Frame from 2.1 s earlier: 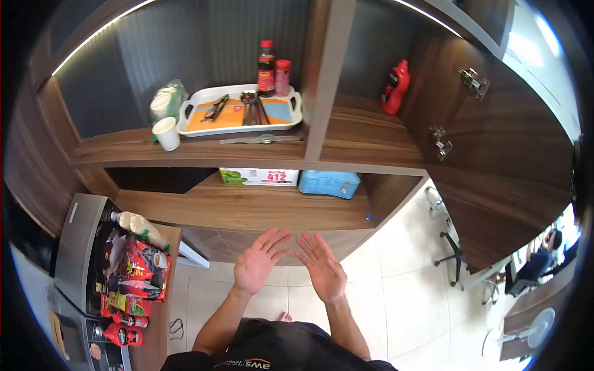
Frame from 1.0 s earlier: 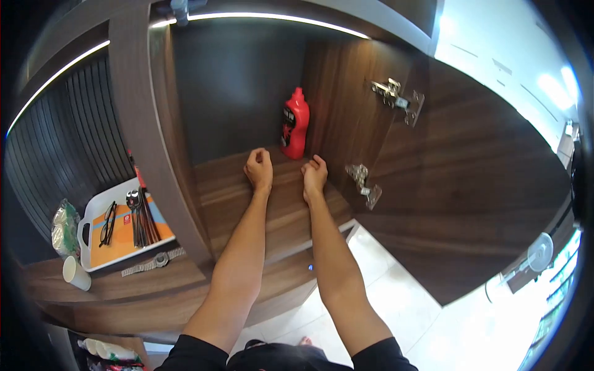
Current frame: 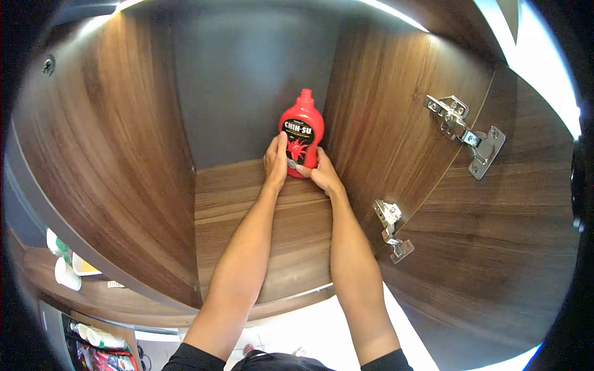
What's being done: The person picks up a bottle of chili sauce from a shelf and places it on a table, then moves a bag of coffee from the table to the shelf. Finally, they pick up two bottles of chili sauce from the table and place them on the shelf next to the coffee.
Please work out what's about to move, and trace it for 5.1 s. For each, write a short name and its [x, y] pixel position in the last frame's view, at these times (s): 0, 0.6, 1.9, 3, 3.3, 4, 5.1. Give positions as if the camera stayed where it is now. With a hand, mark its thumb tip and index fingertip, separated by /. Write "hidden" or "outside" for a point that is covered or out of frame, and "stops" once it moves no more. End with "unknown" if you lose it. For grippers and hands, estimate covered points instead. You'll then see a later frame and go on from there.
large red Chin-Su chili sauce bottle: [301, 134] [305, 144] [309, 191] outside outside hidden hidden
left hand: [281, 133]/[285, 134] [283, 110]/[295, 124] [276, 160]/[284, 176] outside outside unknown
right hand: [296, 168]/[307, 147] [331, 122]/[317, 125] [347, 160]/[319, 166] outside outside unknown

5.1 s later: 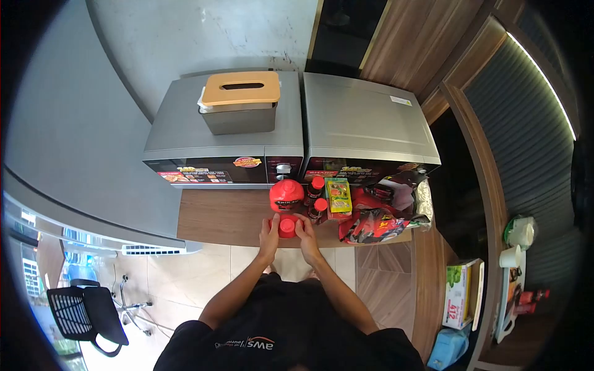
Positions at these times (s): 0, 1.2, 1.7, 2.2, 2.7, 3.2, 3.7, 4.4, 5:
sealed black and red G7 coffee bag: [381, 225] [381, 225] [381, 225] [378, 229] [374, 233] [361, 231] [375, 250] [412, 286] [395, 344]
left hand: [274, 214]/[276, 218] [278, 216]/[280, 203] [365, 233]/[366, 213] [376, 230]/[379, 214] [368, 256]/[373, 250] [366, 246]/[362, 234] [392, 238]/[391, 234] [444, 266]/[446, 263] [421, 343]/[426, 338]
right hand: [297, 221]/[293, 215] [312, 236]/[316, 221] [409, 234]/[422, 219] [407, 264]/[422, 250] [412, 252]/[436, 236] [394, 241]/[409, 223] [403, 261]/[404, 256] [437, 306]/[434, 306] outside/[404, 367]

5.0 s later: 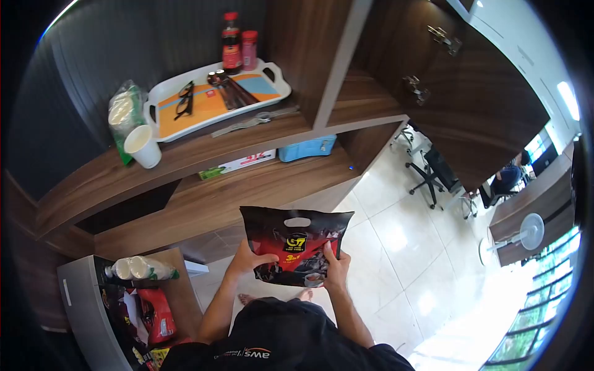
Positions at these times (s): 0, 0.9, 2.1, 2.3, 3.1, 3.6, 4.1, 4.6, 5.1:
sealed black and red G7 coffee bag: [294, 248] [383, 235] [383, 73] [378, 68] [357, 56] [334, 42] [324, 37] [317, 33] [316, 32]
left hand: [277, 256]/[273, 239] [370, 232]/[364, 222] [366, 62]/[352, 62] [354, 55]/[342, 57] [326, 48]/[321, 58] [305, 39]/[299, 47] [298, 39]/[288, 42] [291, 37]/[281, 35] [293, 38]/[280, 34]
right hand: [325, 244]/[320, 247] [400, 239]/[398, 237] [405, 72]/[402, 74] [407, 67]/[400, 71] [383, 65]/[377, 65] [360, 48]/[357, 47] [346, 43]/[343, 44] [339, 39]/[338, 40] [335, 38]/[331, 40]

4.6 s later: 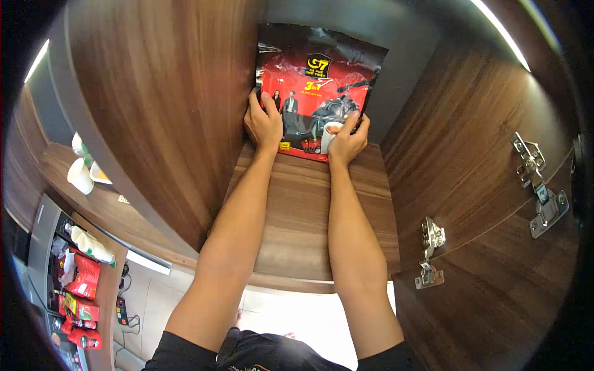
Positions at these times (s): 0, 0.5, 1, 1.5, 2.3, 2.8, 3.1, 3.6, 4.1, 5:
sealed black and red G7 coffee bag: [313, 94] [314, 90] [314, 92] [311, 93] [302, 92] [301, 104] stops
left hand: [266, 93]/[259, 86] [271, 94]/[258, 85] [307, 139]/[260, 100] [290, 137]/[261, 108] [320, 140]/[302, 118] [309, 170]/[297, 152] [293, 181]/[280, 163] [244, 307]/[222, 270] [123, 343]/[106, 318] [78, 312]/[71, 304]
right hand: [354, 112]/[359, 113] [353, 108]/[352, 109] [341, 123]/[360, 127] [337, 128]/[349, 130] [340, 145]/[360, 144] [330, 170]/[344, 155] [325, 180]/[336, 164] [275, 234]/[283, 203] [131, 338]/[118, 313] [79, 292]/[72, 275]

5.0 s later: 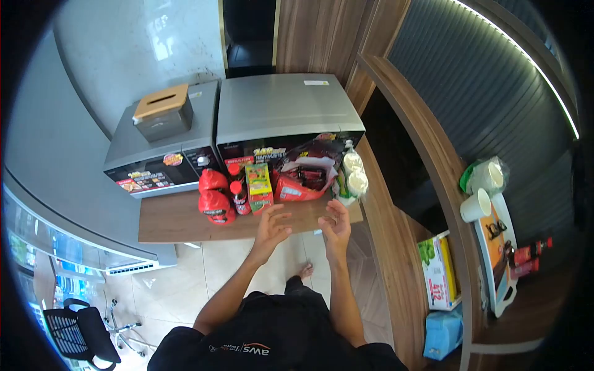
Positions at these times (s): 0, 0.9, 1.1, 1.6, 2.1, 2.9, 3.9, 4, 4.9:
torn-open red G7 coffee bag: [305, 173] [307, 174] [307, 173] [306, 176] [330, 193] [370, 358] outside outside outside
left hand: [291, 231]/[281, 206] [290, 180]/[280, 162] [287, 177]/[284, 164] [272, 168]/[275, 157] [310, 147]/[311, 146] [401, 311]/[403, 310] outside outside outside
right hand: [319, 221]/[332, 201] [320, 178]/[339, 162] [322, 175]/[331, 165] [341, 180]/[345, 182] [364, 222]/[369, 219] outside outside outside unknown

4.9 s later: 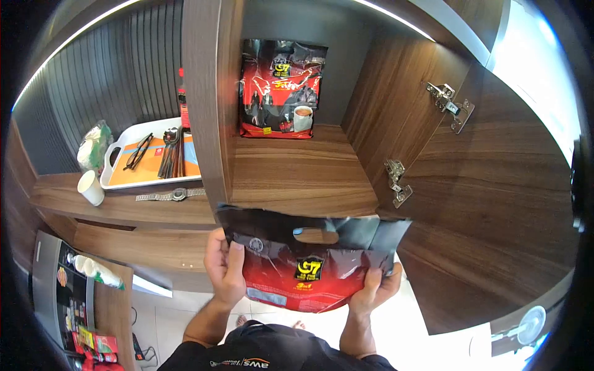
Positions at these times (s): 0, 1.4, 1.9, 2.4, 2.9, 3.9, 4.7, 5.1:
torn-open red G7 coffee bag: [306, 264] [327, 157] [324, 151] [291, 115] [291, 110] [286, 123] stops
left hand: [239, 243]/[240, 234] [260, 136]/[251, 122] [312, 221]/[266, 173] [271, 168]/[249, 117] [273, 157]/[249, 114] [271, 180]/[239, 148] [218, 297]/[182, 277] [165, 352]/[139, 347]
right hand: [374, 266]/[373, 268] [373, 147]/[367, 143] [323, 210]/[356, 169] [297, 166]/[324, 128] [294, 157]/[321, 128] [308, 197]/[320, 170] [222, 303]/[209, 261] [171, 361]/[141, 331]

